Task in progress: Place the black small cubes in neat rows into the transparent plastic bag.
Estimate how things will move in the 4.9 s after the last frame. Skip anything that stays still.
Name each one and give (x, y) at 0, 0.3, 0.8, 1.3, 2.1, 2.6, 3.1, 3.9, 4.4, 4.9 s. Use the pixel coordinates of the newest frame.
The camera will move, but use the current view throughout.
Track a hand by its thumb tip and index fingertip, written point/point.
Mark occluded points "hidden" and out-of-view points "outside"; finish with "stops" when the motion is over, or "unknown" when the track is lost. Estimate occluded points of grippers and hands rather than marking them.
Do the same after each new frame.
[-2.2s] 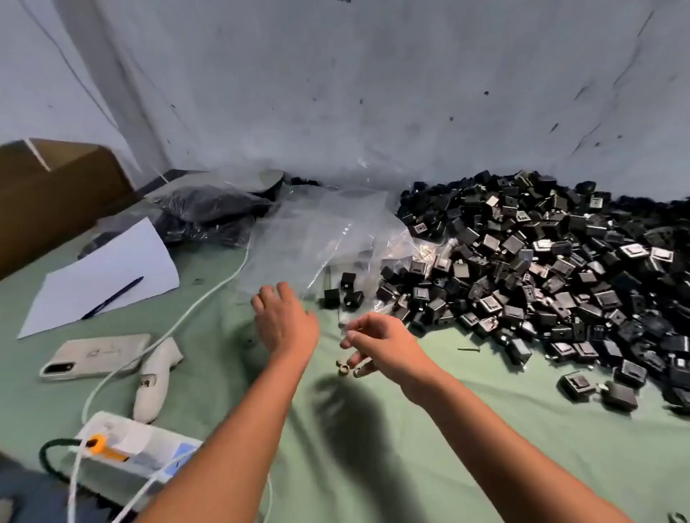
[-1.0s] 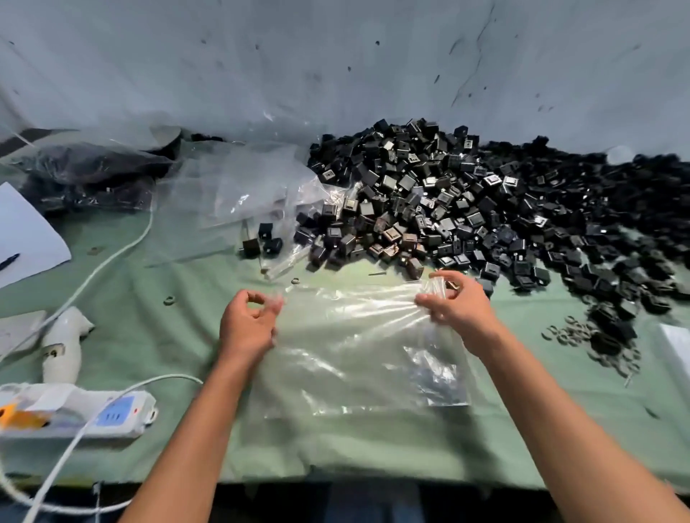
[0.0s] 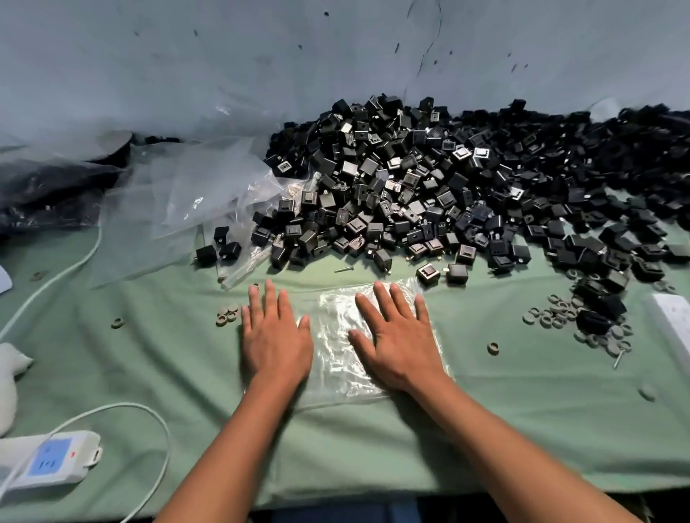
transparent zip plastic bag: (343, 345) (343, 345) (343, 345) (343, 345) (339, 348) (344, 333) (324, 337) (331, 336) (340, 339) (332, 341)
small black cube: (383, 260) (383, 260) (383, 260) (425, 263) (444, 306) (375, 320) (299, 335) hidden hidden (267, 335)
left hand: (307, 310)/(282, 282) (340, 323)/(319, 292) (303, 325)/(279, 295) (405, 301)/(388, 304) (413, 308)/(417, 317) (426, 284)/(424, 300) (296, 262)/(301, 274) (261, 280)/(259, 276) (278, 291)/(280, 291) (231, 289)/(247, 288)
right hand: (352, 327)/(361, 290) (355, 327)/(362, 291) (366, 277)/(385, 284) (426, 255)/(425, 254) (444, 306)/(439, 307) (388, 341)/(383, 345) (300, 359)/(286, 346) (291, 369)/(268, 354) (310, 362)/(309, 351) (263, 350)/(293, 338)

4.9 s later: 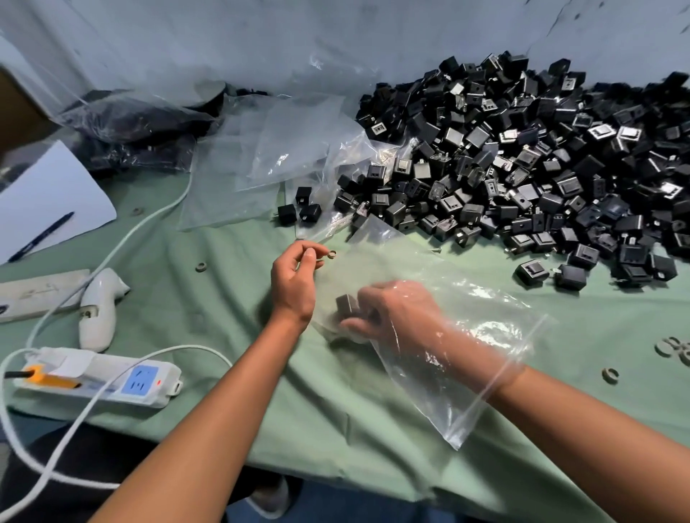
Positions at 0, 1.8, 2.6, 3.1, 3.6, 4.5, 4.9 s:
transparent zip plastic bag: (420, 329) (424, 332) (409, 315) (400, 302) (401, 304) (400, 318) (409, 320)
small black cube: (347, 307) hidden hidden (314, 330) stops
small black cube: (532, 273) (532, 273) (527, 275) (525, 277) (513, 290) hidden hidden
left hand: (313, 252)/(330, 254) (348, 242)/(357, 256) (339, 281)/(324, 274) (470, 271)/(454, 277) (501, 290)/(482, 294) (511, 279)/(505, 284) (474, 260)/(465, 291)
right hand: (339, 322)/(371, 316) (361, 318)/(333, 297) (525, 287)/(506, 287) (515, 283)/(520, 266) (515, 282)/(500, 280) (441, 330)/(444, 340) (417, 303)/(430, 323)

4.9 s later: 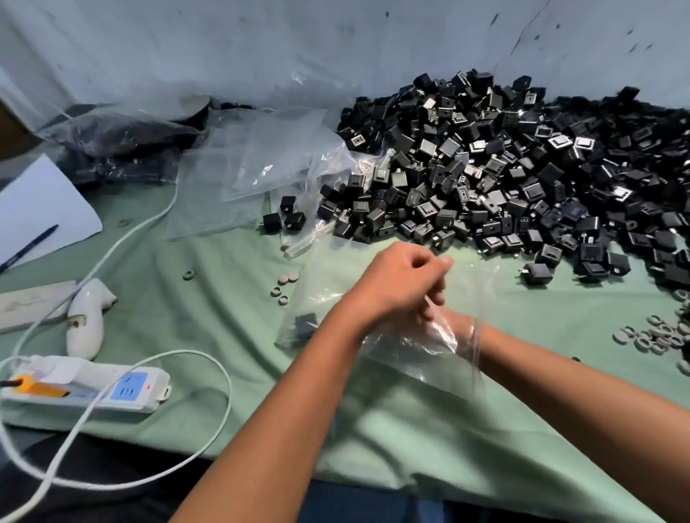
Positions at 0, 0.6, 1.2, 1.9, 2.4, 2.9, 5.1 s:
transparent zip plastic bag: (388, 318) (388, 327) (382, 323) (386, 324) (386, 328) (391, 328) (361, 308)
small black cube: hidden (317, 294) (301, 307) (297, 307) (301, 314) hidden (320, 317)
left hand: (444, 260)/(436, 288) (297, 273)/(292, 299) (305, 264)/(296, 269) (311, 251)/(303, 253) (290, 257)/(298, 267) (335, 270)/(329, 288) (457, 277)/(439, 267)
right hand: (396, 303)/(409, 321) (320, 307)/(317, 294) (320, 305)/(304, 296) (316, 313)/(308, 303) (315, 326)/(308, 303) (372, 316)/(360, 309) (433, 290)/(417, 297)

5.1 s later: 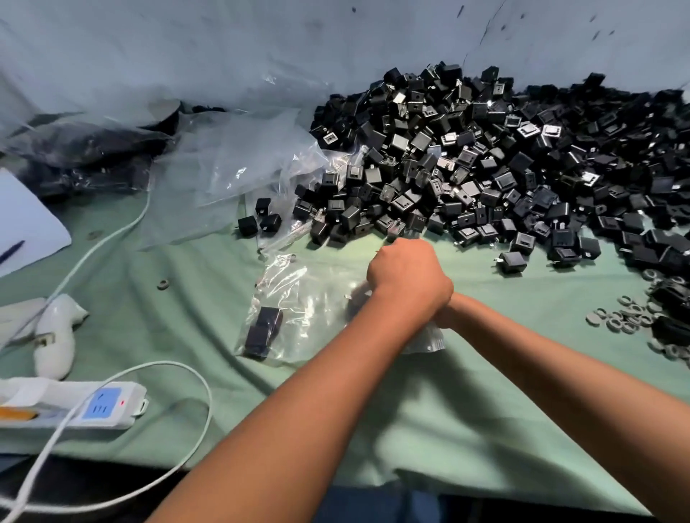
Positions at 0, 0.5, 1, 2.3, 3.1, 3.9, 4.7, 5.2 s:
transparent zip plastic bag: (340, 307) (362, 317) (383, 324) (378, 317) (373, 319) (352, 311) (375, 314) (375, 315)
small black cube: hidden hidden hidden (398, 222) (494, 282) hidden (320, 301) (297, 271)
left hand: (431, 271)/(414, 261) (447, 265)/(447, 279) (271, 256)/(277, 269) (367, 291)/(328, 257) (493, 299)/(446, 273) (420, 279)/(420, 280) (284, 276)/(284, 278) (284, 280)/(285, 283)

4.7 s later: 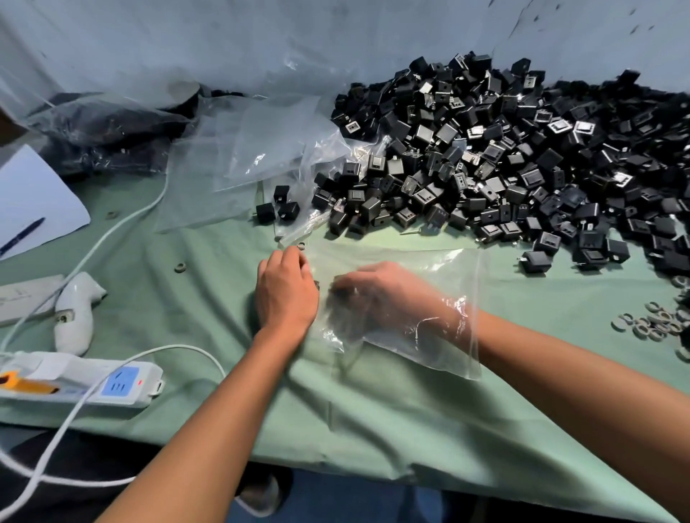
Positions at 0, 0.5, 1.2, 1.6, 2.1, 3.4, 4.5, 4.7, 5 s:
transparent zip plastic bag: (394, 307) (394, 309) (398, 306) (392, 305) (365, 301) (372, 303) (389, 310) (388, 305) (383, 311)
small black cube: (340, 291) (319, 260) hidden hidden hidden (317, 271) (312, 272) hidden hidden
small black cube: (357, 225) (357, 225) (357, 225) (357, 225) (371, 212) hidden (341, 281) (335, 267) (335, 265)
left hand: (303, 264)/(303, 267) (303, 269)/(303, 271) (342, 255)/(330, 245) (345, 270)/(325, 243) (351, 275)/(322, 244) (467, 254)/(451, 262) (317, 265)/(311, 263) stops
right hand: (346, 313)/(335, 286) (320, 270)/(322, 260) (348, 278)/(342, 276) (404, 295)/(377, 297) (362, 223)/(365, 199) (433, 246)/(430, 267) (338, 292)/(350, 277) (338, 268)/(345, 274) (332, 270)/(343, 269)

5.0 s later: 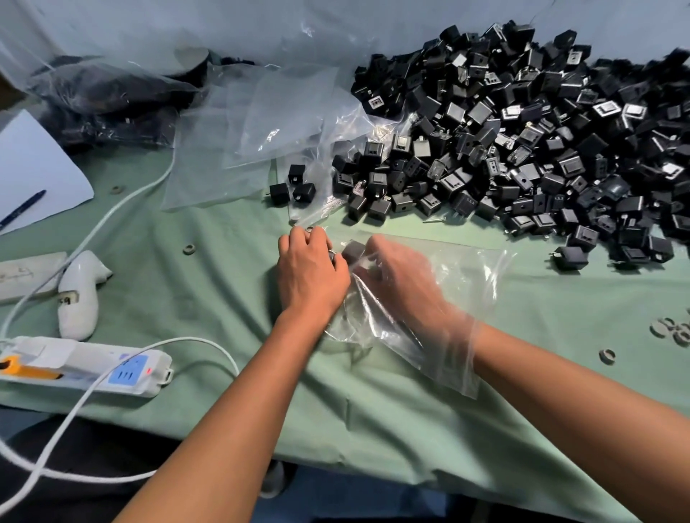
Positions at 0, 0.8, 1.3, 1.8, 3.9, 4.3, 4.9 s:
transparent zip plastic bag: (404, 304) (403, 303) (403, 298) (412, 289) hidden hidden (398, 294)
small black cube: (354, 252) (341, 240) hidden hidden (332, 239) stops
small black cube: (569, 258) (569, 258) (569, 258) (564, 261) hidden hidden (343, 322)
left hand: (334, 254)/(326, 251) (341, 246)/(336, 232) (367, 255)/(355, 225) (381, 261)/(354, 222) unknown
right hand: (353, 259)/(364, 258) (359, 258)/(358, 240) (364, 262)/(366, 255) (560, 269)/(555, 248) unknown

